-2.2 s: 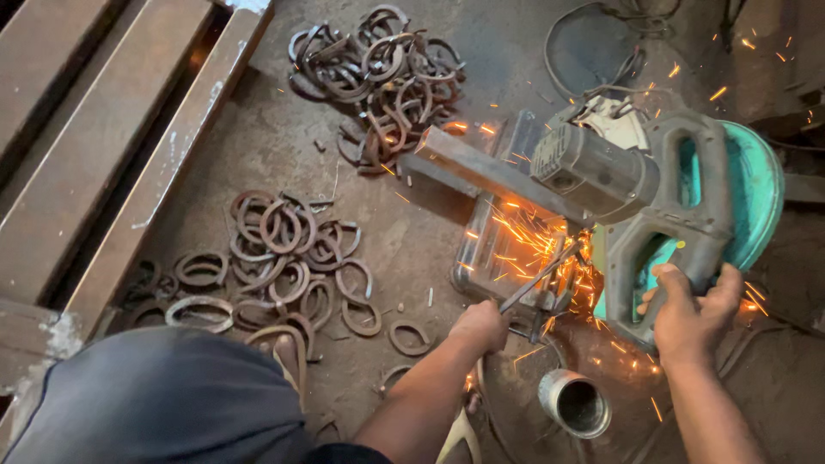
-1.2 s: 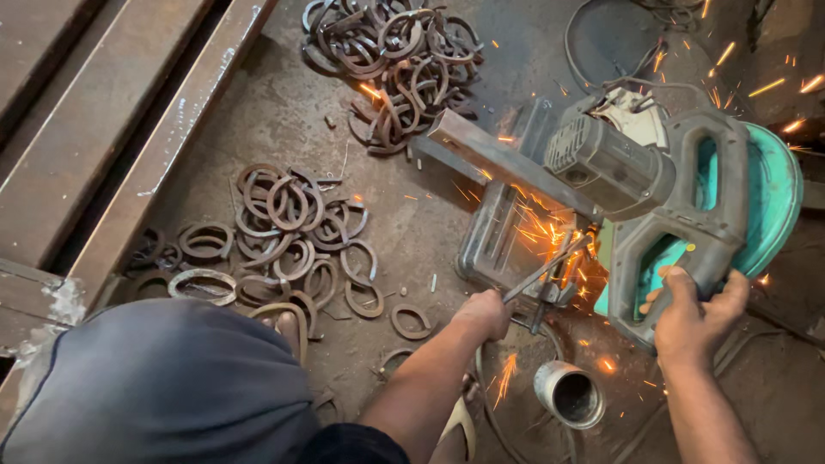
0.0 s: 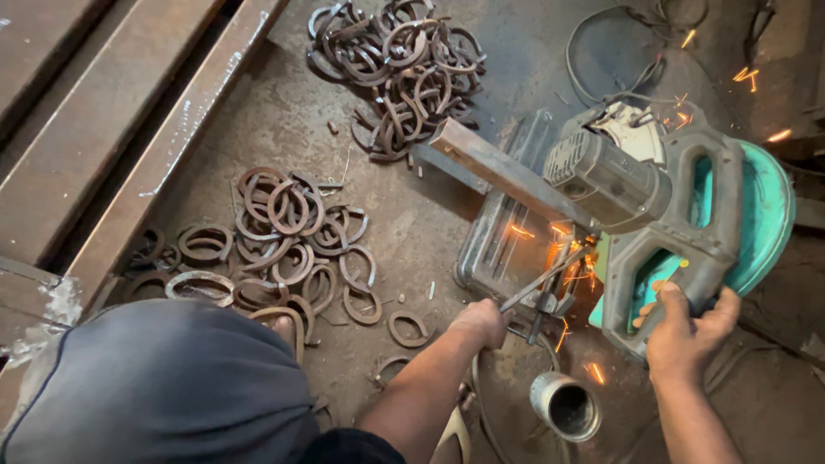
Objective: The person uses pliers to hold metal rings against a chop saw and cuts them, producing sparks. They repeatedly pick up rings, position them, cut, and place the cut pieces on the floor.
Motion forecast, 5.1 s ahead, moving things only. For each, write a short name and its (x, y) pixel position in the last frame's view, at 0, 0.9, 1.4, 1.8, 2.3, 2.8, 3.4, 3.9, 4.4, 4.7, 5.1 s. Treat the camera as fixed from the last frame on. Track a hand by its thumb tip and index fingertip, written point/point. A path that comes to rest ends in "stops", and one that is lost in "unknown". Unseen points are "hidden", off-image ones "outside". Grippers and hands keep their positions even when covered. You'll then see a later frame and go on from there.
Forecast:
long metal pliers: (536, 284) (478, 278) (506, 256) (540, 275) (623, 297) (611, 299) (653, 400) (582, 380) (526, 346) (537, 298) (545, 290)
grey and teal chop saw: (670, 214) (773, 267) outside outside outside outside outside outside outside outside (778, 270)
rusty open metal ring: (589, 246) (582, 247) (665, 260) outside outside outside outside (718, 416) (605, 360) (603, 295) (610, 281)
left hand: (513, 315)/(493, 317) (449, 332)/(422, 322) (452, 310)/(449, 296) (485, 326)/(494, 284) (538, 349)/(554, 301) (525, 346)/(529, 317) (565, 432)/(598, 392) (518, 406)/(503, 356) (494, 369)/(446, 351) (512, 318)/(475, 313) (526, 306)/(491, 310)
right hand: (667, 286)/(700, 282) outside (718, 327)/(699, 314) outside outside outside outside (753, 413)/(728, 409) (769, 406)/(751, 404) outside (772, 255)/outside

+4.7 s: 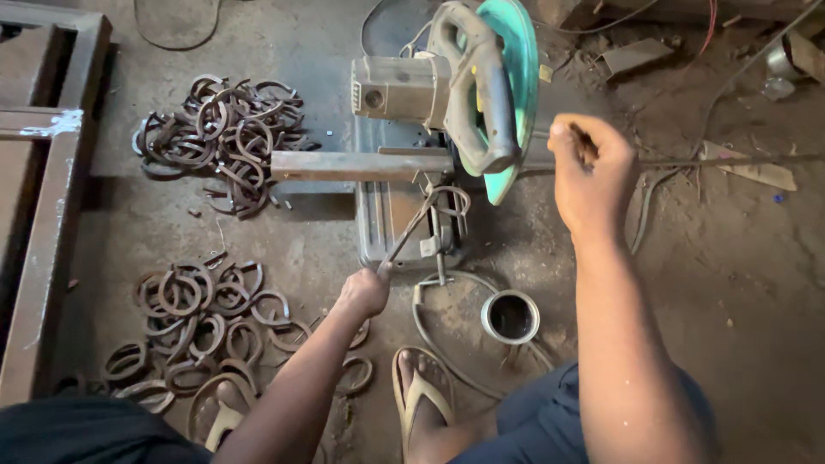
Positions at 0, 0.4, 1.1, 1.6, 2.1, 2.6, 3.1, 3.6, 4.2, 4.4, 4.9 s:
long metal pliers: (405, 237) (416, 228) (378, 246) (382, 267) (394, 277) (396, 279) (390, 280) (376, 254) (414, 224) (415, 215) (406, 211)
grey and teal chop saw: (462, 93) (442, 92) (440, 108) (448, 114) (449, 111) (451, 114) (449, 114) (445, 110) (435, 110) (434, 114) (416, 125)
rusty open metal ring: (450, 201) (455, 187) (426, 209) (414, 215) (412, 218) (412, 225) (412, 224) (427, 214) (452, 185) (449, 178) (435, 173)
left hand: (390, 264)/(371, 283) (404, 249)/(391, 273) (356, 279)/(351, 278) (381, 302)/(370, 280) (402, 313)/(387, 292) (406, 317)/(387, 302) (388, 315)/(388, 337) (349, 291)/(344, 302) (406, 252)/(398, 259) (404, 240)/(396, 262) (399, 230)/(393, 252)
right hand: (553, 129)/(556, 124) (467, 87)/(497, 52) (470, 90)/(485, 92) (470, 91)/(481, 111) (472, 89)/(483, 109) (469, 89)/(483, 111) (466, 92)/(486, 115) (459, 97)/(479, 108) (471, 98)/(482, 89) (470, 106)/(485, 84) (465, 130)/(482, 98)

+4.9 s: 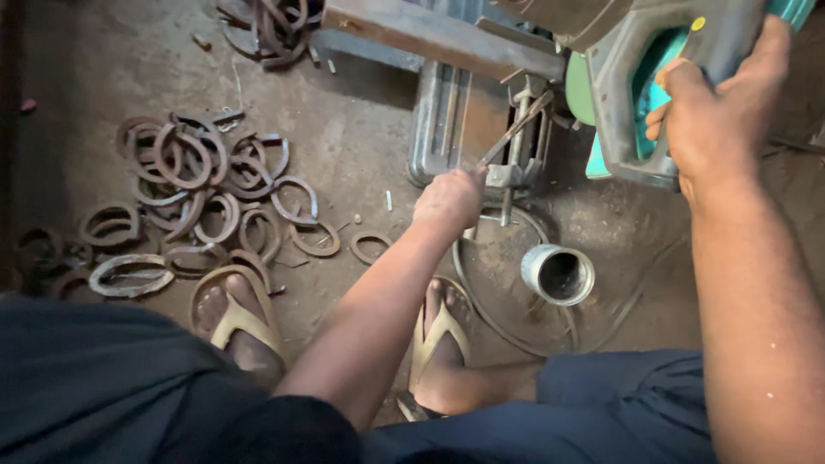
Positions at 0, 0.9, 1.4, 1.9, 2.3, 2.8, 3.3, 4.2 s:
grey and teal chop saw: (625, 52) (639, 37) (633, 10) outside (642, 2) (642, 5) (639, 10) outside
rusty open metal ring: (562, 106) (561, 94) (554, 95) (558, 88) stops
right hand: (672, 72)/(731, 24) (660, 97)/(704, 54) (650, 98)/(697, 60) (649, 95)/(699, 51) (649, 95)/(697, 55) (646, 98)/(695, 58) (642, 103)/(686, 67) (647, 102)/(694, 56)

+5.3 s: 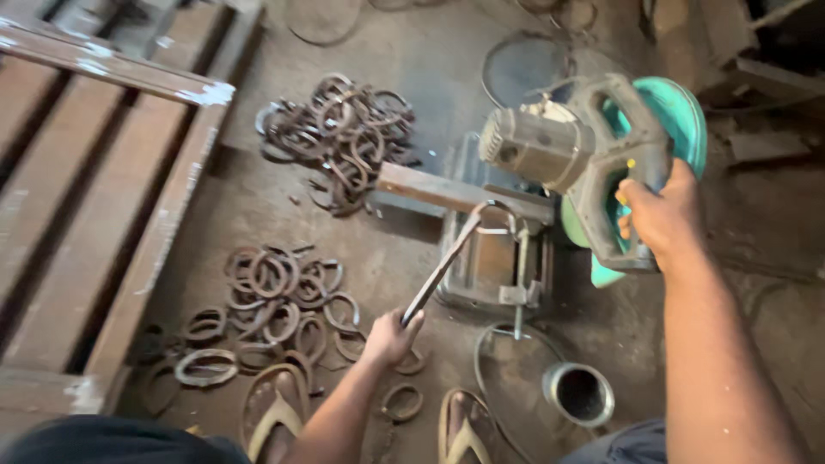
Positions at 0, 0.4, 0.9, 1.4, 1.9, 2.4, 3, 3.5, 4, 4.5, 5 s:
long metal pliers: (438, 273) (387, 238) (381, 237) outside outside outside outside outside outside outside (131, 332)
grey and teal chop saw: (599, 161) (594, 179) (584, 164) (597, 151) (589, 175) stops
rusty open metal ring: (492, 218) (386, 161) hidden hidden hidden hidden hidden hidden hidden hidden hidden
rusty open metal ring: hidden hidden hidden hidden hidden hidden hidden hidden (325, 258) (339, 255) (388, 260)
left hand: (423, 315)/(409, 323) (400, 265)/(402, 268) (389, 231)/(400, 237) outside outside/(6, 377) outside outside outside outside outside (164, 427)/(186, 363)
right hand: (623, 186)/(638, 172) (628, 200)/(650, 192) (617, 192)/(666, 171) (646, 185)/(682, 151) (432, 290)/(423, 279) (397, 320)/(393, 307) (346, 295)/(342, 272) (335, 298)/(339, 282) (333, 295)/(302, 266) (343, 248)/(344, 245) (399, 251)/(392, 233)

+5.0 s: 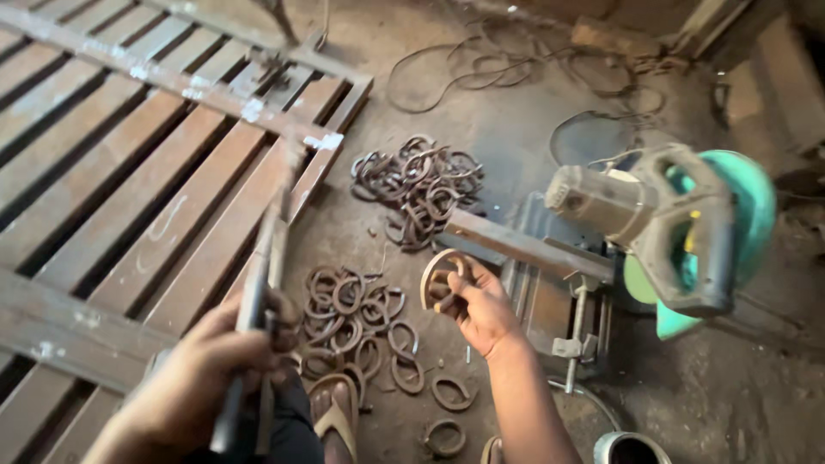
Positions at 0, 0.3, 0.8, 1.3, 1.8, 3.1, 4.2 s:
long metal pliers: (264, 284) (382, 297) (427, 332) (467, 356) (463, 351) (424, 334) (468, 325)
rusty open metal ring: (445, 280) (523, 280) (587, 286) (585, 298) (588, 300) (566, 300) (563, 322)
left hand: (275, 357)/(292, 318) (341, 406)/(361, 368) (376, 444)/(383, 421) (393, 463)/(390, 447) (375, 446)/(371, 436) (357, 385)/(343, 378) (442, 338)/(403, 344)
right hand: (456, 270)/(450, 256) (543, 277)/(537, 260) (618, 288)/(614, 262) (597, 293)/(592, 273) (610, 298)/(597, 274) (613, 301)/(598, 281) (656, 307)/(665, 295)

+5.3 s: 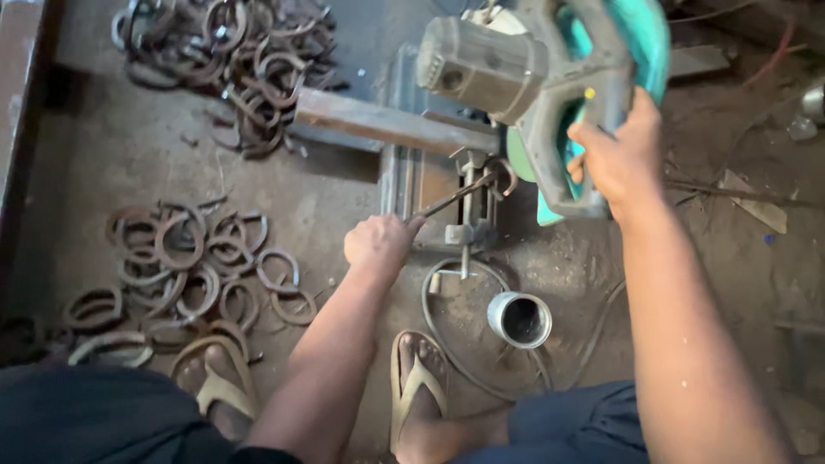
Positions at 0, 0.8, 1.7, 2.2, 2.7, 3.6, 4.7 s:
grey and teal chop saw: (554, 90) (537, 87) stops
rusty open metal ring: (500, 178) (491, 164) (491, 161) (487, 164) (481, 161) (487, 161) (488, 166)
left hand: (425, 218)/(393, 233) (419, 211)/(405, 223) stops
right hand: (573, 129)/(599, 93) (553, 152)/(587, 117) (555, 155)/(588, 115) (556, 157)/(590, 117) stops

